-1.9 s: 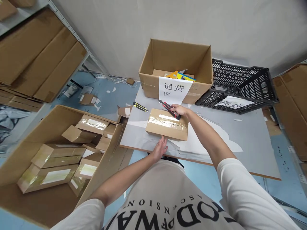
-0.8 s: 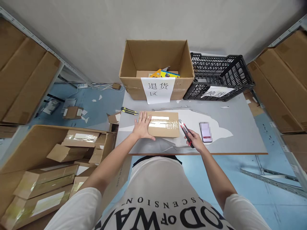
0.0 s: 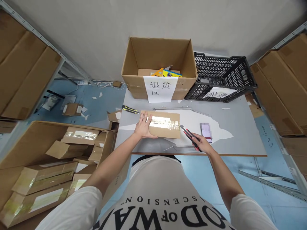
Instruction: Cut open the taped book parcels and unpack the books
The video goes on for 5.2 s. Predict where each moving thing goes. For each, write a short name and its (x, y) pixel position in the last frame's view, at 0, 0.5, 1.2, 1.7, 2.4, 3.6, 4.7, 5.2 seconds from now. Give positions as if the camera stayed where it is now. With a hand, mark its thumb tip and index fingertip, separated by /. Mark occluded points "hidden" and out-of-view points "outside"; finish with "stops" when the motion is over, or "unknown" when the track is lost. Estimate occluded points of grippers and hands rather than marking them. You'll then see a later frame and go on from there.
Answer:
red and black utility knife: (191, 138) (192, 147) (192, 132) (188, 132) (175, 149) stops
left hand: (157, 138)/(152, 115) (157, 138)/(151, 115) (155, 143)/(153, 125) (158, 145)/(156, 129) (159, 148)/(156, 129) (155, 145)/(156, 129) (141, 135)/(145, 117) (141, 134)/(145, 115)
right hand: (192, 138)/(188, 133) (193, 145)/(189, 139) (190, 137)/(193, 130) (184, 136)/(189, 130) (168, 124)/(166, 115) (174, 107)/(172, 102) (162, 135)/(166, 132) (164, 151)/(161, 141)

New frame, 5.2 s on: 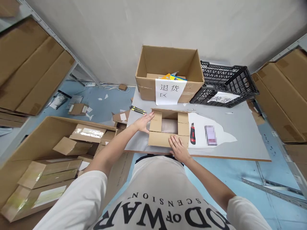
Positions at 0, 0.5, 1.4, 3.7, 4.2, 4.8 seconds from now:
left hand: (150, 133)/(154, 115) (156, 127)/(160, 118) (162, 134)/(156, 120) (161, 131)/(160, 131) (163, 126)/(161, 127) (163, 118)/(161, 118)
right hand: (171, 149)/(169, 139) (175, 139)/(171, 134) (180, 135)/(184, 118) (169, 132)/(171, 129) (171, 132)/(175, 130) (175, 127)/(178, 121)

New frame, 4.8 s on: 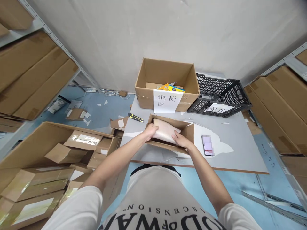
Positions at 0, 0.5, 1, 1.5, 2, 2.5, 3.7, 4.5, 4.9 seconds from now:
tan book with colorful cover design: (166, 130) (169, 122) (176, 115) (187, 112) (177, 122) (168, 126) (173, 118) (160, 127) (161, 126)
white translucent wrapping sheet: (166, 130) (169, 122) (170, 117) (176, 118) (166, 129) (163, 132) (152, 109) (180, 115) (166, 104)
left hand: (160, 128)/(158, 127) (161, 119)/(161, 114) (153, 114)/(151, 109) (161, 119)/(141, 104) (164, 106)/(165, 100) (167, 114)/(169, 112) (158, 131)/(157, 122) (149, 126)/(161, 126) (147, 116)/(161, 121)
right hand: (172, 136)/(175, 131) (186, 132)/(179, 123) (186, 126)/(187, 122) (192, 125)/(191, 120) (187, 127)/(186, 123) (186, 123)/(182, 122) (178, 126)/(179, 120) (172, 134)/(182, 119) (174, 129)/(172, 124)

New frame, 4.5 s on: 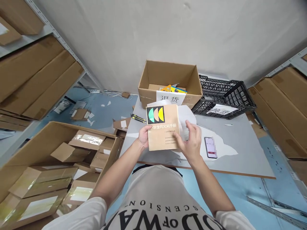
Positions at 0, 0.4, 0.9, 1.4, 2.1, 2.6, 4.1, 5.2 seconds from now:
tan book with colorful cover design: (163, 127) (164, 126) (174, 121) (179, 125) (175, 119) (174, 123) (175, 116) (181, 88)
white translucent wrapping sheet: (182, 115) (169, 104) (138, 112) (130, 127) (127, 139) stops
left hand: (152, 126)/(164, 126) (150, 116)/(163, 121) (133, 111)/(132, 111) (130, 133)/(123, 129) (182, 142)/(179, 124) (163, 123)/(164, 116) (169, 126)/(169, 120) (159, 127)/(160, 119)
right hand: (174, 134)/(184, 120) (177, 129)/(174, 124) (186, 126)/(184, 121) (192, 129)/(189, 124) (178, 136)/(179, 126) (187, 132)/(187, 121) (180, 137)/(182, 124) (189, 97)/(187, 95)

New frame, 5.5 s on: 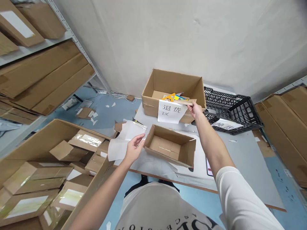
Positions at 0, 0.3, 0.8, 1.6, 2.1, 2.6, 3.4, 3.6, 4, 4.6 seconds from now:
long taped cardboard parcel: (170, 146) (170, 146) (170, 146) (144, 138) (103, 110) (125, 109) stops
white translucent wrapping sheet: (122, 147) (122, 147) (122, 147) (92, 135) (73, 127) hidden hidden hidden hidden hidden
left hand: (145, 141)/(145, 135) (142, 146)/(143, 142) (150, 158)/(150, 151) unknown
right hand: (194, 100)/(191, 99) (199, 106)/(198, 104) (184, 170)/(186, 164) (160, 158)/(160, 158) (127, 134)/(133, 124) (120, 129)/(121, 123) (140, 127)/(139, 123) (114, 131)/(114, 123) (74, 163)/(74, 157) (57, 179)/(65, 168)

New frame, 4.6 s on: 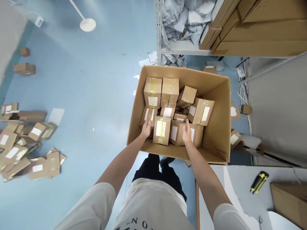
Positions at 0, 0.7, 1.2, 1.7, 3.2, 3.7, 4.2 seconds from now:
cardboard parcel with yellowish tape and white label: (162, 130) (162, 129) (164, 126) (185, 130) outside outside outside
left hand: (150, 121)/(149, 118) (153, 126)/(155, 127) (152, 122)/(157, 123) (164, 122)/(174, 111) outside outside outside

